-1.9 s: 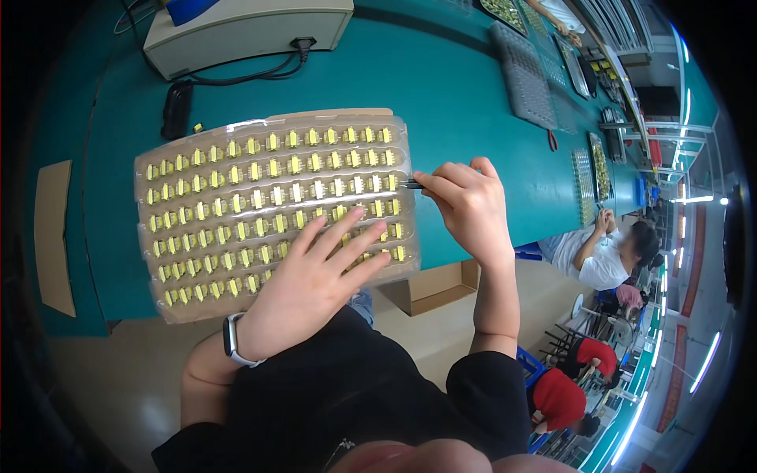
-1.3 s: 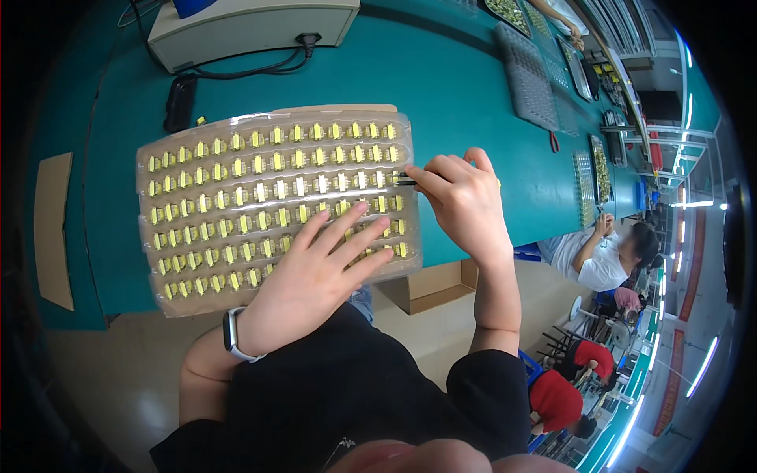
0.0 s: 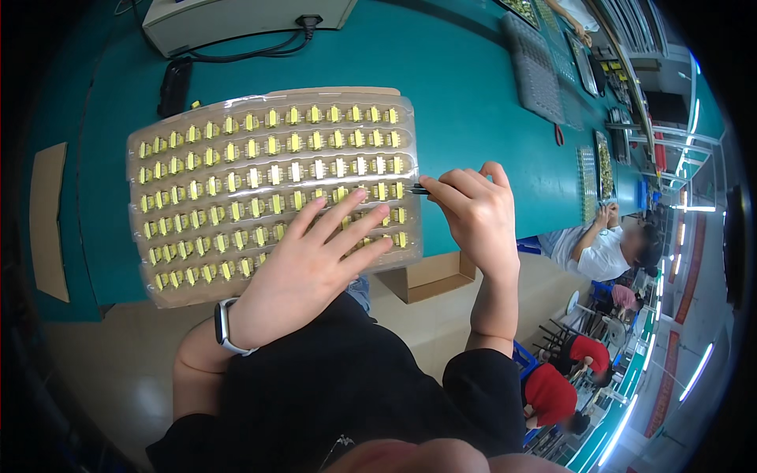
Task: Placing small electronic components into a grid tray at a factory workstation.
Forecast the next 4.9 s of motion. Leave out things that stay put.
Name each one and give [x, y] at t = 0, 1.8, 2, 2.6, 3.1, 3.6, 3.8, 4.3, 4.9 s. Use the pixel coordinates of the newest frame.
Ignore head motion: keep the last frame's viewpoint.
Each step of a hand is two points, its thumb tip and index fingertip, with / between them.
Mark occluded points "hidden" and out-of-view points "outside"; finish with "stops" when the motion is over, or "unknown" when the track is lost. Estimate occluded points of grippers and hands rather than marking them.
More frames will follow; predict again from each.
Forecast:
yellow-handled thread snips: [421, 189] [424, 214] [421, 213] [422, 217] [422, 236] [423, 240] [423, 239] [415, 242] [408, 241]
right hand: [434, 195]/[428, 182] [437, 224]/[430, 206] [436, 221]/[429, 206] [440, 224]/[432, 210] [438, 243]/[432, 229] [438, 245]/[431, 233] [439, 245]/[431, 232] [433, 249]/[423, 232] [429, 249]/[416, 233]

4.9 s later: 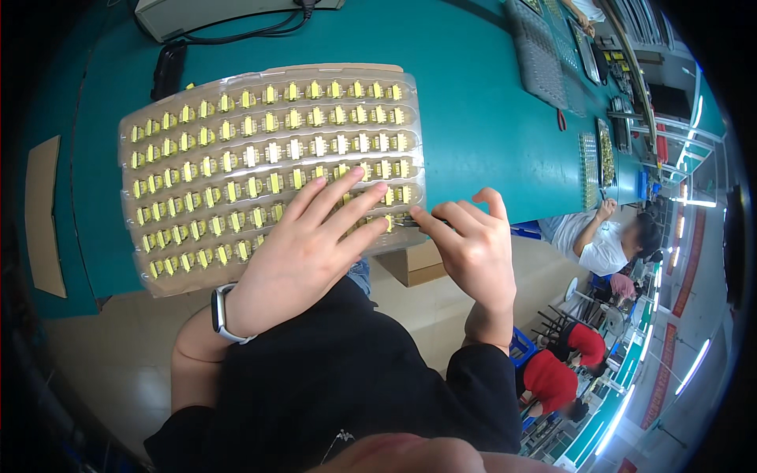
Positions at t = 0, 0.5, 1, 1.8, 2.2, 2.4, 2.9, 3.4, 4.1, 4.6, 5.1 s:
yellow-handled thread snips: [412, 222] [410, 225] [403, 225] [414, 197] [413, 200] [407, 200] [401, 199] [410, 170] stops
right hand: [433, 231]/[420, 214] [425, 233]/[415, 216] [422, 230]/[408, 213] [430, 204]/[421, 187] [428, 207]/[420, 189] [421, 206]/[411, 185] [419, 205]/[406, 185] [425, 177]/[417, 160] stops

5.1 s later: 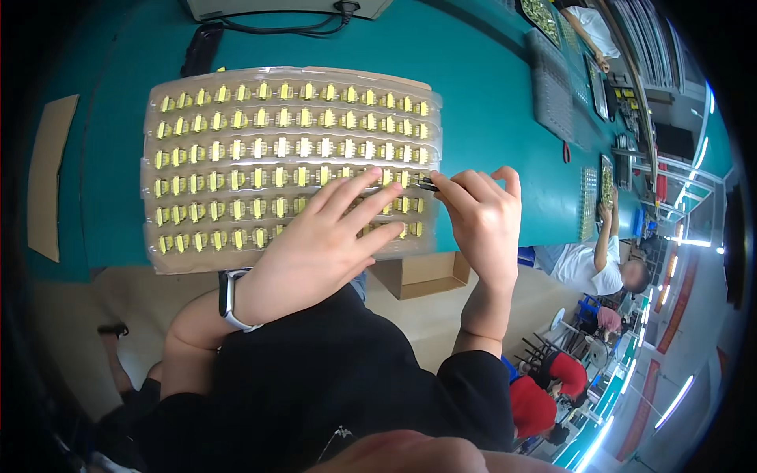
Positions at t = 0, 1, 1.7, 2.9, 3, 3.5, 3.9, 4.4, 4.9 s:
yellow-handled thread snips: [429, 184] [419, 182] [439, 152] [280, 209] [294, 203] [407, 250] [391, 232] [364, 260] [369, 276]
open cardboard box: [422, 273] [422, 273] [422, 273] [422, 273] [422, 273] [421, 249] [414, 249] [360, 282] [353, 308]
left hand: [367, 263]/[398, 230] [367, 260]/[396, 229] [346, 207]/[353, 178] [302, 188]/[294, 140] [309, 202]/[303, 160] [406, 254]/[408, 250] [385, 230]/[389, 227] [362, 252]/[370, 255] [362, 268]/[361, 266]
right hand: [445, 194]/[440, 179] [437, 193]/[428, 173] [389, 163]/[393, 155] [258, 237]/[261, 208] [317, 238]/[344, 215] [406, 274]/[410, 282] [378, 277]/[376, 282] [302, 293]/[297, 292] [343, 339]/[343, 340]

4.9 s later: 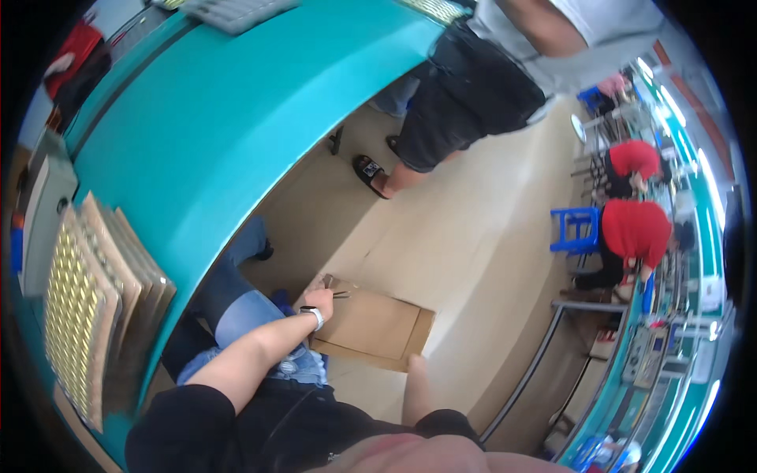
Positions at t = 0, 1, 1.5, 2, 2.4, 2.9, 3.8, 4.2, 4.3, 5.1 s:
yellow-handled thread snips: [338, 294] [207, 314] [105, 261] [92, 237] [96, 246] [96, 246] [91, 257] [79, 229] [80, 231] [83, 234]
open cardboard box: [371, 325] [305, 314] stops
left hand: [324, 296]/[325, 294] [226, 338]/[144, 268] [106, 396]/[80, 362] [103, 400]/[86, 370] [97, 397]/[84, 368] stops
right hand: [402, 351]/[403, 351] [220, 308]/[196, 244] [83, 231]/[89, 212] [99, 234]/[84, 229] [104, 238]/[88, 238] [104, 237]/[88, 237] [99, 250]/[82, 248] [85, 224]/[73, 222] stops

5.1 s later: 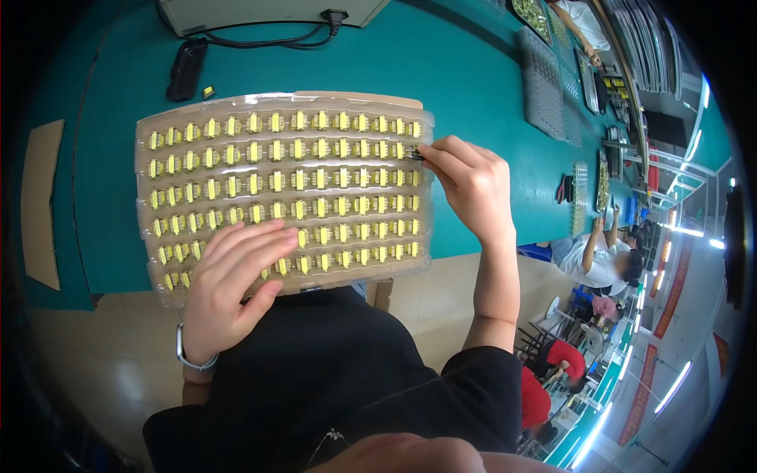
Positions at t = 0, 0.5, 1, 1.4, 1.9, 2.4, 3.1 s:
yellow-handled thread snips: [418, 155] [408, 152] [425, 131] [417, 131] [417, 131] [412, 131] [400, 131]
left hand: [282, 283]/[289, 242] [278, 280]/[290, 242] [277, 286]/[293, 246] [280, 287]/[294, 246] [280, 287]/[294, 246] [280, 286]/[296, 245] [262, 278]/[275, 235]
right hand: [430, 165]/[429, 152] [419, 162]/[417, 147] [433, 140]/[433, 127] [429, 137]/[427, 124] [428, 139]/[426, 127] [421, 138]/[421, 124] [404, 137]/[408, 135]

